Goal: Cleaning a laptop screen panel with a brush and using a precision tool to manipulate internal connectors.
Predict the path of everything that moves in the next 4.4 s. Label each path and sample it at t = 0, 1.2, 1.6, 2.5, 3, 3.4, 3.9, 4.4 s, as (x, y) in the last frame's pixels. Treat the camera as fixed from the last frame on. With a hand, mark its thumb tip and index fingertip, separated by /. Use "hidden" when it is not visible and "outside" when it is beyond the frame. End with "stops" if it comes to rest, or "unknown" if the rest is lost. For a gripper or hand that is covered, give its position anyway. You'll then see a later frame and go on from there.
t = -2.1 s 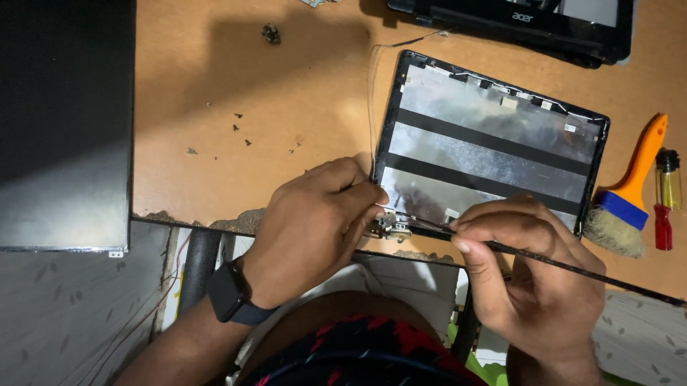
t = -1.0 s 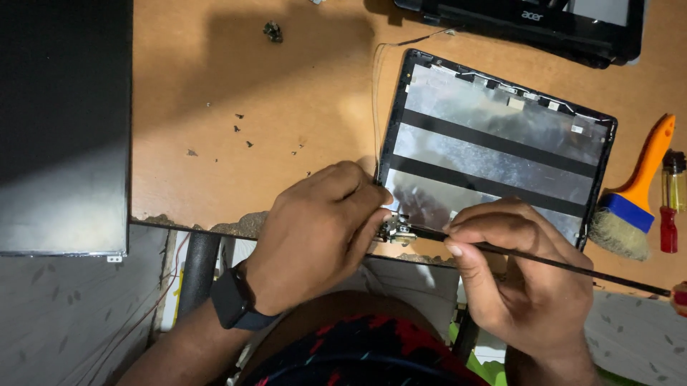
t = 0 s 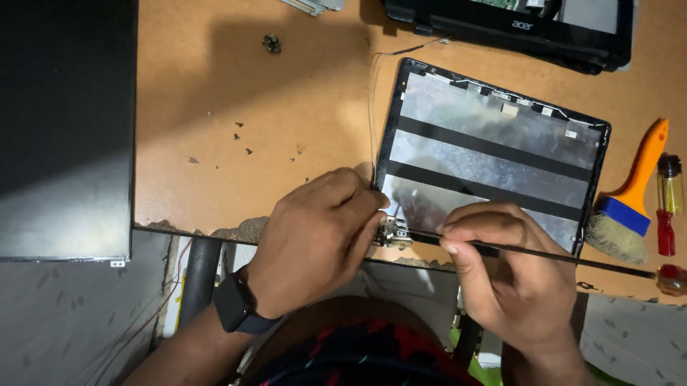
long screwdriver with red handle: (553, 256) (555, 250) (553, 242) (553, 245) (553, 241) (556, 236) stops
right hand: (448, 237)/(455, 232) (448, 234)/(454, 228) (447, 230)/(453, 223) (448, 230)/(453, 226) (447, 228)/(452, 223) stops

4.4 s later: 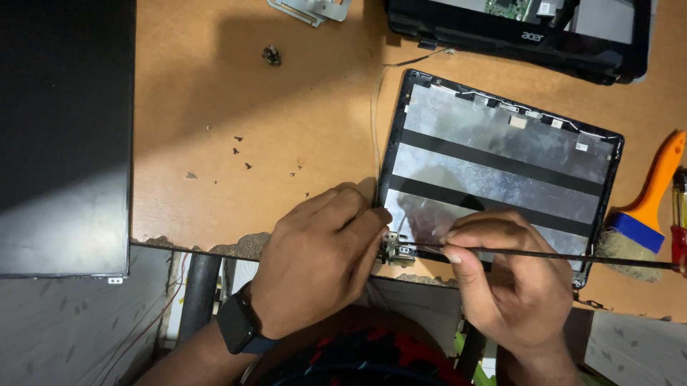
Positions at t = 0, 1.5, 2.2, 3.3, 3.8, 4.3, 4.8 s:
long screwdriver with red handle: (564, 256) (561, 251) (562, 241) (546, 224) (545, 239) (555, 261) (561, 271)
laptop lid with foil lining: (500, 178) (501, 179) (502, 176) (484, 170) (485, 173) (490, 180) (493, 179)
left hand: (382, 225)/(381, 222) (382, 227)/(381, 223) (384, 228)/(382, 221) (389, 229)/(385, 213) (382, 233)/(381, 223) (362, 222)/(376, 223) (364, 223)/(376, 223)
right hand: (452, 244)/(456, 238) (452, 244)/(456, 237) (453, 241)/(456, 233) (448, 234)/(449, 223) (446, 239)/(453, 235) (440, 246)/(447, 239) (439, 247)/(448, 243)

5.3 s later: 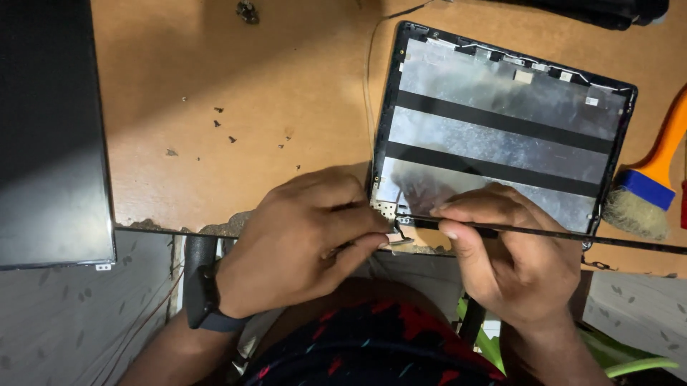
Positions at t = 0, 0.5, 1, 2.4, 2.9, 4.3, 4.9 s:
long screwdriver with red handle: (569, 237) (565, 236) (565, 239) (552, 241) (559, 247) (530, 206) (570, 270)
laptop lid with foil lining: (499, 136) (498, 135) (497, 135) (494, 129) (497, 130) (481, 112) (488, 114)
left hand: (384, 236)/(383, 229) (386, 237)/(383, 233) (385, 240)/(381, 229) (383, 241)/(382, 232) (386, 239)/(376, 232) (369, 225)/(377, 219) (361, 227)/(368, 229)
right hand: (443, 219)/(453, 212) (445, 218)/(461, 215) (452, 219)/(466, 221) (451, 222)/(456, 211) (453, 227)/(457, 215) (446, 209)/(443, 200) (495, 241)/(484, 232)

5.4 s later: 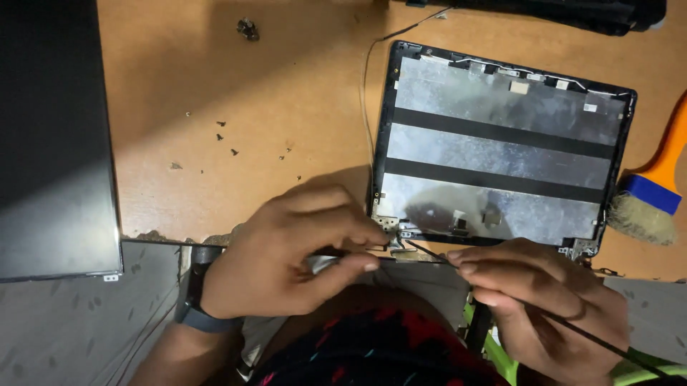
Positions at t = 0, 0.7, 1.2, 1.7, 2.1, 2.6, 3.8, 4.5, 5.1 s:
long screwdriver with red handle: (569, 325) (568, 322) (562, 316) (557, 313) (558, 304) (566, 260) (567, 296) (572, 300) (570, 249)
laptop lid with foil lining: (500, 149) (507, 150) (505, 148) (504, 147) (505, 144) (517, 140) (515, 143) (519, 147) (515, 142)
left hand: (378, 260)/(385, 247) (392, 254)/(382, 248) (391, 254)/(389, 243) (391, 254)/(385, 244) (392, 252)/(389, 242) (393, 253)/(393, 245) (387, 250)/(390, 239) stops
right hand: (475, 284)/(463, 270) (461, 269)/(456, 254) (462, 271)/(457, 255) (462, 268)/(456, 251) (462, 262)/(460, 246) (475, 238)/(467, 230) (462, 253)/(462, 241) (464, 255)/(455, 242) (455, 235)/(452, 223)

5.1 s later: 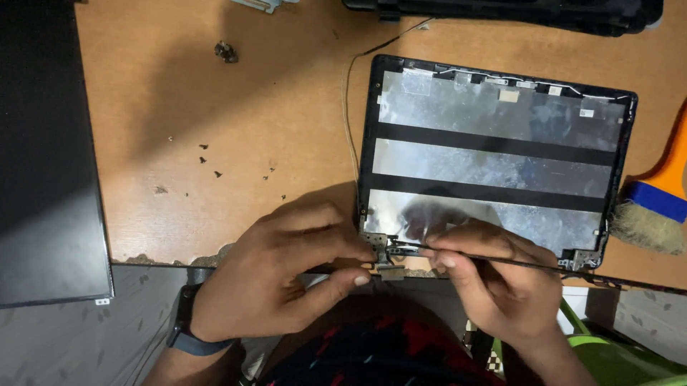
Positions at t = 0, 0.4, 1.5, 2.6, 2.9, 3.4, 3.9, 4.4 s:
long screwdriver with red handle: (558, 270) (552, 265) (553, 269) (557, 275) (563, 273) (566, 332) (570, 348) (612, 365)
right hand: (441, 253)/(439, 241) (438, 250)/(435, 239) (441, 250)/(436, 244) (439, 250)/(435, 246) (439, 249)/(435, 246) (431, 268)/(419, 257) (438, 276)/(418, 266) (511, 288)/(498, 272)

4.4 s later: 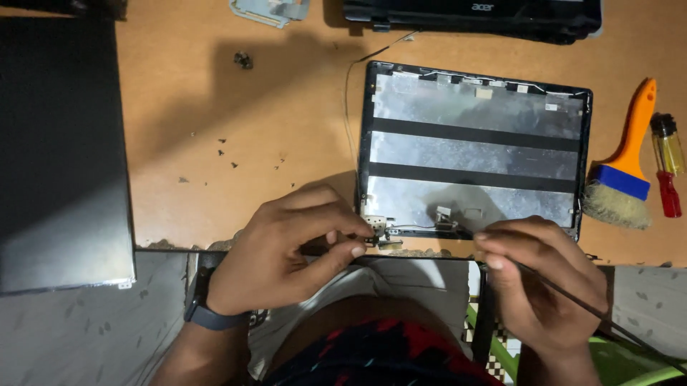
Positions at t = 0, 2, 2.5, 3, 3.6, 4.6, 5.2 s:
long screwdriver with red handle: (585, 307) hidden hidden hidden (594, 250) (534, 297) (607, 265)
left hand: (363, 243)/(373, 236) (324, 229)/(327, 228) (215, 212)/(226, 203) (349, 240)/(349, 239) (355, 221)/(361, 219) (350, 217)/(356, 213) (350, 210)/(355, 210)

